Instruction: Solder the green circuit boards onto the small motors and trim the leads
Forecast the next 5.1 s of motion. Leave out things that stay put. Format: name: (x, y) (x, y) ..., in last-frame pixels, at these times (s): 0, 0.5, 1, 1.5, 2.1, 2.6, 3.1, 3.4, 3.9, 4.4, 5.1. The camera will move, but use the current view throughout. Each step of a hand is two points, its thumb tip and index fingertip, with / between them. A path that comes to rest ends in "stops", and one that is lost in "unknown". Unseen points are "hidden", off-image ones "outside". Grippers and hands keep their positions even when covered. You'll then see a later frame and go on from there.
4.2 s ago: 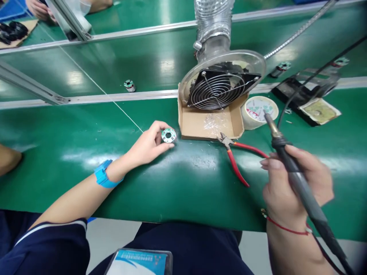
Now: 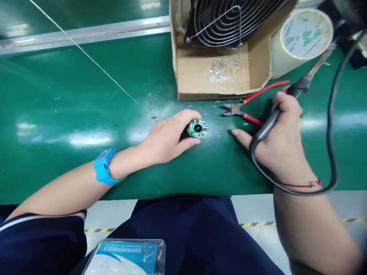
soldering iron: (284, 103) (288, 119) (284, 127) (264, 143) (247, 145) (278, 106) (317, 103) (327, 102) (313, 106) (314, 102) (306, 130)
red-handled side cutters: (248, 108) (248, 116) (253, 121) (244, 141) (224, 155) (270, 96) (294, 89) stops
small motor with green circuit board: (196, 129) (199, 130) (199, 136) (196, 152) (201, 157) (127, 3) outside stops
small motor with green circuit board: hidden hidden hidden hidden hidden hidden hidden outside (147, 38) stops
small motor with green circuit board: hidden hidden hidden hidden hidden hidden outside outside outside (115, 59) (264, 130)
thin silver solder wire: (97, 65) (76, 47) (47, 9) (52, 3) (52, 5) outside outside outside outside (28, 11) outside
left hand: (194, 140)/(200, 123) (190, 139)/(198, 124) (191, 138)/(196, 121) (198, 143)/(199, 126) (196, 145)/(199, 128) (143, 34)/(135, 21) outside (109, 9)/outside outside (126, 84)/(123, 68) (221, 154)/(225, 131)
right hand: (227, 138)/(271, 96) (245, 135)/(273, 115) (248, 133)/(266, 120) (242, 153)/(251, 136) (234, 159)/(228, 146) (243, 118)/(264, 95) (299, 98)/(299, 76) (311, 93)/(311, 69) (292, 93)/(298, 76) (289, 95)/(302, 73) (238, 133)/(277, 79)

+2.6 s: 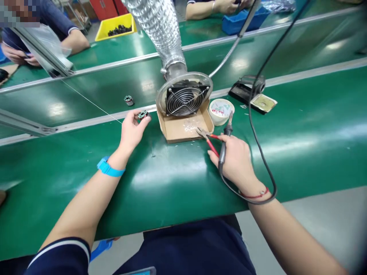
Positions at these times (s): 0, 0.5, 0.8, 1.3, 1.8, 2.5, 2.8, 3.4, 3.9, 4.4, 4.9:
soldering iron: (225, 141) (243, 138) (244, 137) (242, 139) (241, 137) (221, 154) (219, 153) (212, 154) (207, 152) (202, 153) (195, 150)
small motor with green circuit board: (142, 115) (124, 102) stops
small motor with green circuit board: (129, 100) (129, 100) (122, 99) (150, 117) stops
small motor with green circuit board: hidden (151, 90) (151, 90) (142, 94) (135, 131) (194, 156) (190, 160) (190, 159) (189, 158) (189, 157) (185, 148)
thin silver solder wire: (92, 102) (96, 92) (88, 100) (105, 83) (99, 118) (115, 120) (117, 125) (121, 130) (121, 130) (120, 132) (114, 127)
left hand: (148, 118)/(144, 113) (139, 99)/(127, 89) (130, 106)/(127, 103) (144, 99)/(142, 89) (138, 139)/(136, 130) (197, 174)/(198, 159) (196, 175)/(197, 162) (199, 177)/(196, 166) (198, 175)/(195, 166) (196, 175)/(195, 160) (175, 164)/(176, 143)
right hand: (210, 150)/(216, 136) (233, 136)/(231, 125) (236, 134)/(232, 123) (229, 134)/(230, 125) (228, 135)/(230, 124) (199, 159)/(200, 136) (198, 153)/(198, 134) (193, 157)/(189, 138) (191, 156)/(185, 139) (193, 157)/(186, 146) (189, 159)/(181, 144)

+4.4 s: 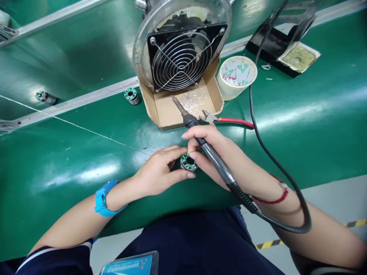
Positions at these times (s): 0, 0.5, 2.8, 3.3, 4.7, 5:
soldering iron: (208, 149) (195, 141) (268, 118) (248, 123) (257, 125) (259, 118)
red-handled side cutters: (224, 122) (224, 122) (224, 122) (223, 130) (218, 130) (218, 130)
small motor with green circuit board: (189, 162) (180, 146) (176, 147) (178, 148) (83, 68) (48, 74)
thin silver solder wire: (80, 128) (71, 118) (91, 115) (78, 109) (20, 104) (9, 107)
left hand: (199, 175)/(196, 153) (170, 159)/(170, 131) (177, 152)/(180, 131) (183, 154)/(184, 139) (105, 76)/(96, 71) (120, 90)/(106, 68)
right hand: (193, 153)/(183, 140) (188, 151)/(177, 133) (244, 125)/(258, 93) (225, 145)/(228, 127) (239, 120)/(238, 99) (247, 118)/(248, 97)

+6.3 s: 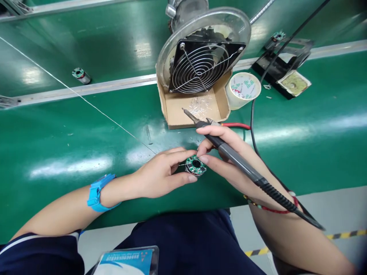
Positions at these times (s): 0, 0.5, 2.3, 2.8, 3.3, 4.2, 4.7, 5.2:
soldering iron: (232, 154) (222, 151) (248, 166) (243, 163) (248, 147) (255, 130) (241, 150) (250, 133)
red-handled side cutters: (227, 127) (227, 127) (227, 127) (227, 127) (227, 127) (224, 136) (212, 159) (220, 132)
small motor with green circuit board: (195, 166) (195, 164) (186, 147) (187, 148) (187, 148) (188, 149) (186, 154) (174, 130)
thin silver solder wire: (83, 99) (91, 107) (104, 97) (99, 103) (99, 100) (98, 103) (95, 100) (82, 88)
left hand: (198, 178)/(201, 164) (199, 179)/(200, 160) (178, 151)/(185, 141) (185, 154)/(190, 141) (185, 153)/(191, 140) (186, 158)/(188, 145) (187, 161)/(184, 148) (178, 137)/(172, 118)
right hand: (200, 154)/(196, 131) (199, 155)/(194, 137) (229, 162)/(222, 155) (227, 160)/(222, 152) unknown

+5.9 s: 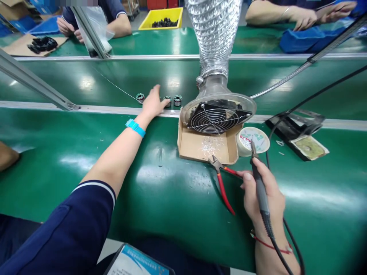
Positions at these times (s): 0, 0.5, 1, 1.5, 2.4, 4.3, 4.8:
soldering iron: (259, 183) (254, 182) (262, 184) (267, 197) (230, 204) (241, 217) (245, 202)
small motor with green circuit board: (140, 98) (164, 116) (171, 124) stops
small motor with green circuit board: (178, 101) (178, 101) (168, 101) (157, 147) (201, 206) (189, 181) (190, 180)
thin silver solder wire: (120, 89) (125, 90) (132, 80) (120, 118) (132, 133) (147, 130) (141, 125)
left hand: (165, 101)/(159, 87) (168, 117)/(166, 111) (166, 110)/(168, 100) (156, 153)/(160, 144) (200, 221)/(201, 205) (183, 178)/(196, 173) (187, 183)/(199, 174)
right hand: (243, 174)/(250, 160) (238, 175)/(242, 161) (245, 175)/(250, 160) (245, 186)/(258, 170) (202, 196)/(207, 171) (229, 209)/(224, 201) unknown

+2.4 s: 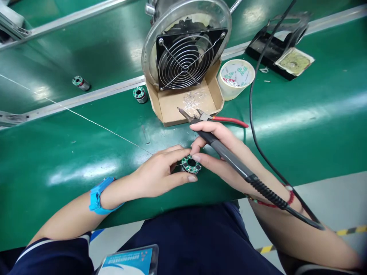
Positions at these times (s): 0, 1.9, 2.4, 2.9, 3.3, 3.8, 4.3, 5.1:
soldering iron: (224, 150) (238, 158) (239, 143) (239, 131) (240, 123) (233, 143) (238, 136) (256, 113)
red-handled side cutters: (218, 121) (218, 121) (218, 121) (218, 121) (212, 125) (207, 153) (211, 142) (211, 122)
small motor with green circuit board: (191, 164) (166, 147) (171, 146) (172, 146) (169, 146) (170, 152) (168, 149) (146, 134)
thin silver solder wire: (83, 117) (109, 109) (102, 108) (95, 104) (85, 101) (91, 104) (86, 102) (71, 88)
left hand: (200, 178)/(198, 164) (173, 146)/(184, 137) (180, 151)/(188, 137) (181, 151)/(187, 134) (185, 151)/(185, 137) (189, 159)/(183, 145) (188, 155)/(181, 142) (181, 153)/(182, 131)
right hand: (194, 154)/(191, 128) (225, 156)/(219, 150) unknown

